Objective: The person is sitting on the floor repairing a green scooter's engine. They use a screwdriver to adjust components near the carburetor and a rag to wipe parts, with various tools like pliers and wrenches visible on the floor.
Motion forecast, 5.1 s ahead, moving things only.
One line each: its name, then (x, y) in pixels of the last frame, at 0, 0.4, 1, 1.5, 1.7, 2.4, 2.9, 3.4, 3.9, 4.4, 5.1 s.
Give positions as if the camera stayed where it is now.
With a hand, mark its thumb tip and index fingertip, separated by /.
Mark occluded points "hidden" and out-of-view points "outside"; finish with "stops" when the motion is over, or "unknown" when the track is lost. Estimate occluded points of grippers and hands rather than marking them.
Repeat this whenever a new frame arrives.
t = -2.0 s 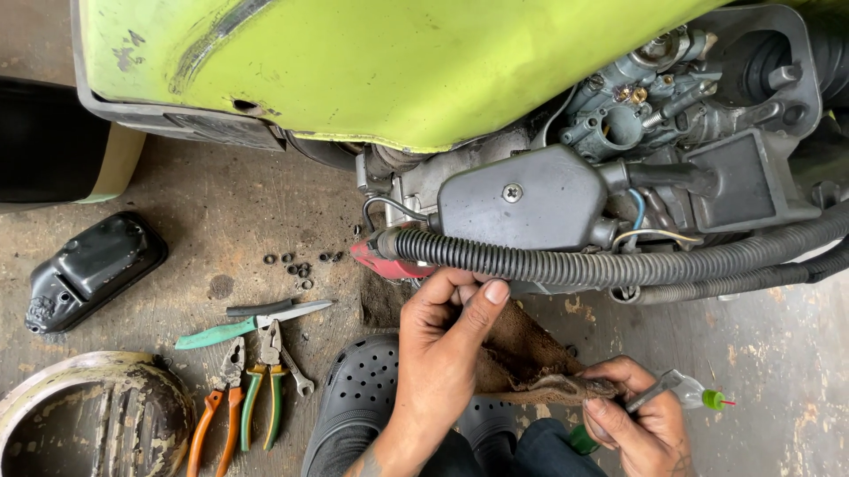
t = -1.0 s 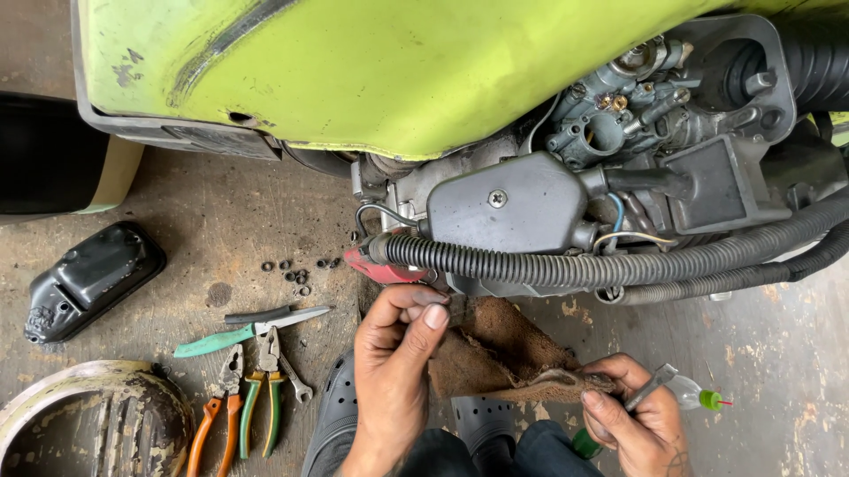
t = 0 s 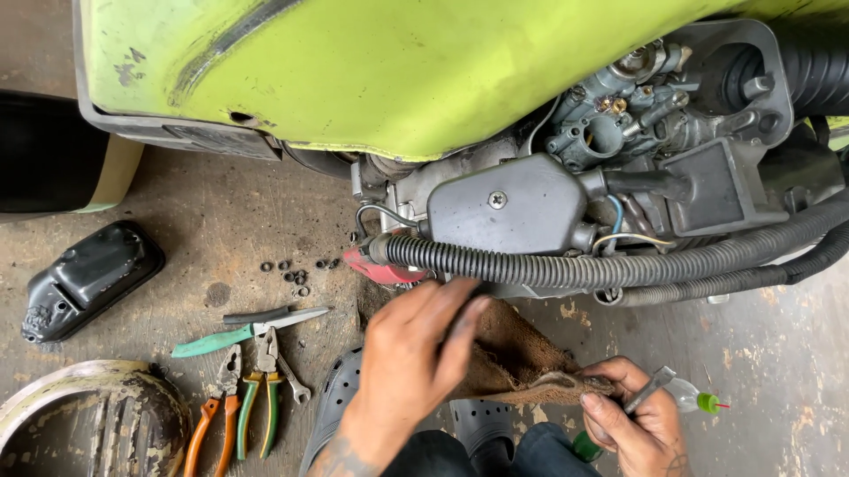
brown rag: (517, 355) (527, 359) (506, 356) (501, 344) (499, 346) (400, 318) (370, 325) (366, 328) (410, 302) (374, 321) (385, 300)
green-handled flat screwdriver: (624, 413) (628, 416) (630, 415) (614, 398) (611, 395) (598, 332) (592, 321) (607, 314) (614, 310) (618, 303) (625, 301)
left hand: (475, 306)/(472, 285) (494, 295)/(491, 290) (409, 313)/(412, 303) (542, 421)/(537, 357) (503, 363)/(504, 335) (529, 334)/(546, 266) (487, 316)/(510, 256) (432, 326)/(436, 270) (540, 323)/(565, 265) (425, 347)/(438, 286) (455, 324)/(462, 266)
right hand: (591, 398)/(578, 380) (595, 403)/(585, 383) (600, 401)/(587, 384) (579, 390)/(567, 368) (575, 384)/(566, 349) (577, 317)/(610, 297) (584, 283)/(600, 291) (596, 275)/(610, 284) (603, 280)/(612, 279) (605, 272)/(617, 280) (617, 274)/(628, 282)

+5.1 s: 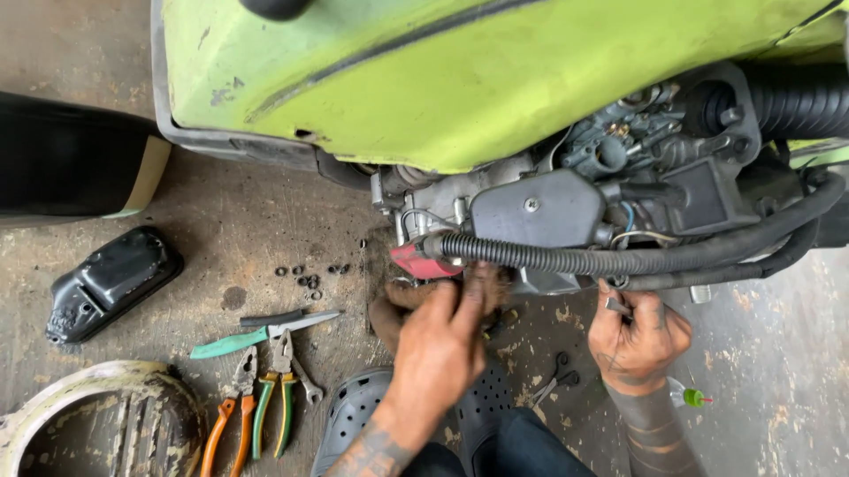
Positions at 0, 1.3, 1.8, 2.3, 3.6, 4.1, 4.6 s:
brown rag: (405, 305) (403, 329) (432, 316) (455, 328) (420, 332) (418, 330) (413, 333)
green-handled flat screwdriver: (620, 307) (601, 362) (554, 358) (571, 349) (572, 327) (578, 318) (558, 329)
left hand: (469, 328)/(477, 274) (454, 367)/(461, 331) (469, 336)/(454, 304) (482, 320)/(470, 298) (487, 314)/(481, 316) (480, 311)/(482, 300) (478, 322)/(479, 308)
right hand: (612, 284)/(622, 290) (596, 359)/(603, 347) (561, 378)/(552, 367) (562, 348)/(557, 328) (597, 350)/(596, 348) (599, 357)/(616, 347) (571, 340)/(582, 347)

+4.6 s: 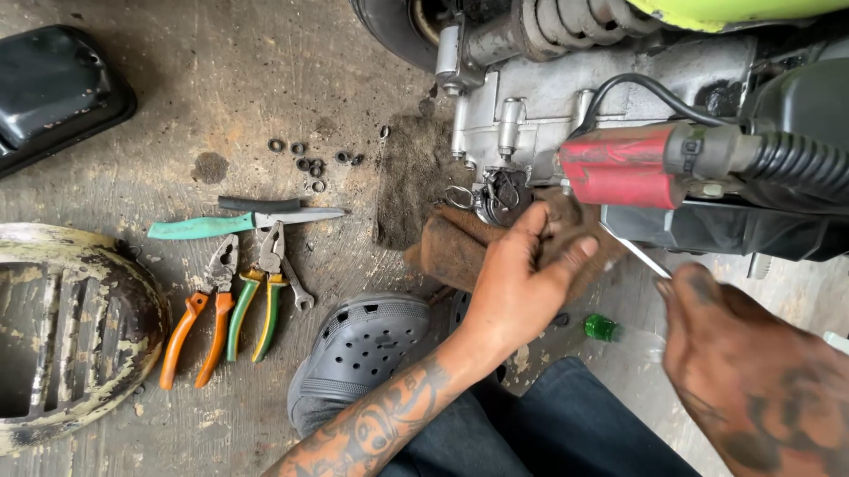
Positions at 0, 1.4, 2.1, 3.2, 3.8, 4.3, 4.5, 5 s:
brown rag: (478, 249) (537, 349) hidden (603, 419) (554, 345) (534, 375) (550, 379) (548, 372)
green-handled flat screwdriver: (663, 274) outside outside (660, 429) (612, 392) (618, 411) (622, 417) (616, 418)
left hand: (580, 250)/(580, 232) (493, 376)/(503, 261) unknown
right hand: (680, 290)/(694, 301) outside outside (651, 412)/(637, 413) (589, 373)/(579, 368) (591, 393)/(589, 393) (599, 397)/(594, 399) (590, 398)/(588, 404)

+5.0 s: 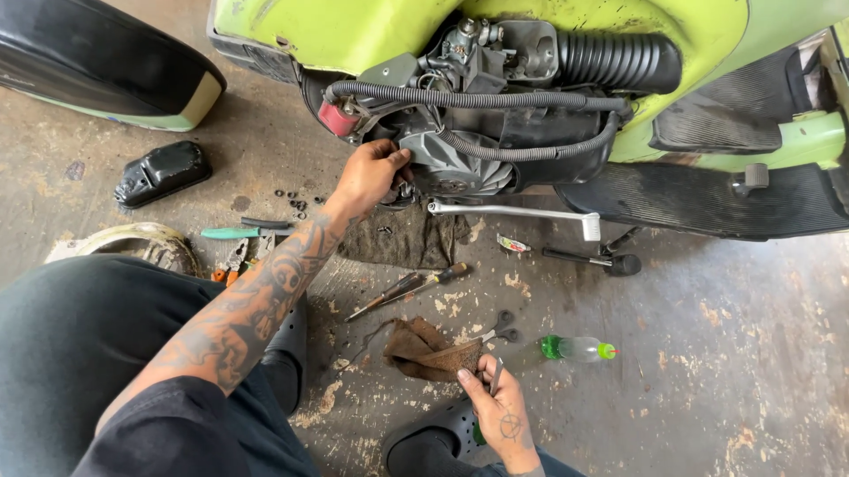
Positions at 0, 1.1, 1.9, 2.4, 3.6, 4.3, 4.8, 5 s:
brown rag: (430, 351) (447, 346) (458, 382) (488, 378) (491, 386) (487, 389) (505, 381) (511, 380)
green-handled flat screwdriver: (490, 395) (508, 373) (517, 375) (542, 388) (547, 399) (544, 403) (562, 393) (567, 398)
left hand: (403, 154)/(408, 164) (481, 325)/(480, 302) (484, 365)/(492, 357) (491, 367)/(490, 361) (506, 374)/(483, 383) (504, 378)/(497, 367) (505, 359)/(517, 367) (503, 360)/(517, 365)
right hand: (464, 374)/(467, 383) (484, 352)/(482, 356) (493, 376)/(497, 367) (487, 382)/(506, 376) (508, 376)/(505, 367) (501, 389)/(499, 388) (527, 368)/(526, 358) (527, 380)/(538, 370)

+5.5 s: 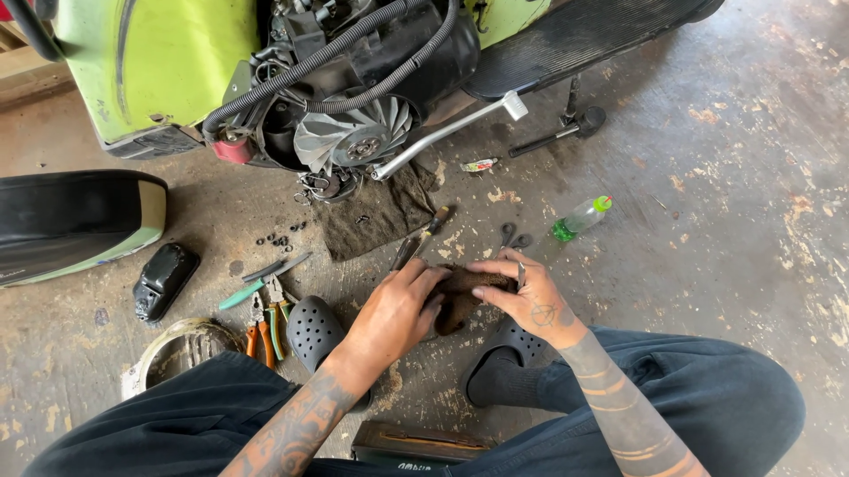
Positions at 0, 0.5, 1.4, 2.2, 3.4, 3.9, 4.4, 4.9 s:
brown rag: (460, 294) (460, 297) (354, 299) (351, 203) (325, 192) (321, 196) stops
green-handled flat screwdriver: (521, 284) (528, 285) (451, 268) (424, 201) (478, 303) (438, 237) (426, 215) (418, 213)
left hand: (440, 300)/(447, 273) (444, 285)/(438, 283) (322, 258)/(321, 267) (309, 187)/(307, 190) (315, 187)/(307, 190) (314, 188)/(306, 192) stops
right hand: (474, 294)/(469, 267) (485, 281)/(480, 281) (416, 264)/(412, 258) (402, 194)/(406, 186) (463, 298)/(466, 301) (452, 258)/(441, 230) (460, 237)/(423, 212) (446, 231)/(413, 210)

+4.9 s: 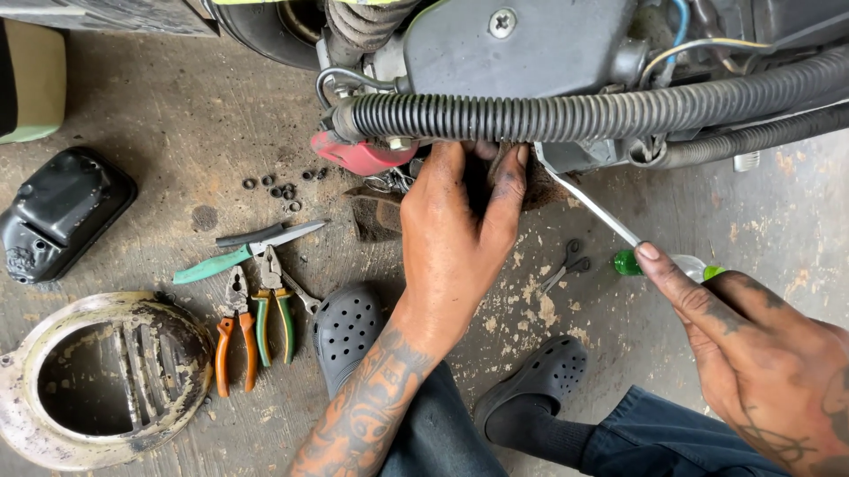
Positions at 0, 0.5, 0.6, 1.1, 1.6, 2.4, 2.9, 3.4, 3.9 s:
brown rag: (531, 189) (530, 212) (533, 215) (523, 219) (521, 224) (522, 223) (516, 212) (495, 218) (500, 223)
green-handled flat screwdriver: (639, 246) (669, 242) (675, 245) (662, 229) (632, 217) (646, 235) (643, 218) (602, 214) (658, 231)
left hand: (514, 165)/(493, 154) (504, 201)/(508, 183) (499, 194)/(514, 188) (509, 193)/(517, 203) (507, 198)/(520, 202) (543, 220)/(517, 200) (512, 225)/(514, 195) (486, 207)/(508, 207) (550, 225)/(525, 225)
right hand: (697, 307)/(651, 249) (720, 293)/(685, 247) (721, 293)/(686, 249) (718, 279)/(676, 227) (693, 275)/(638, 213) (723, 299)/(657, 239) (734, 284)/(656, 222) (692, 271)/(596, 211) (734, 297)/(659, 229)

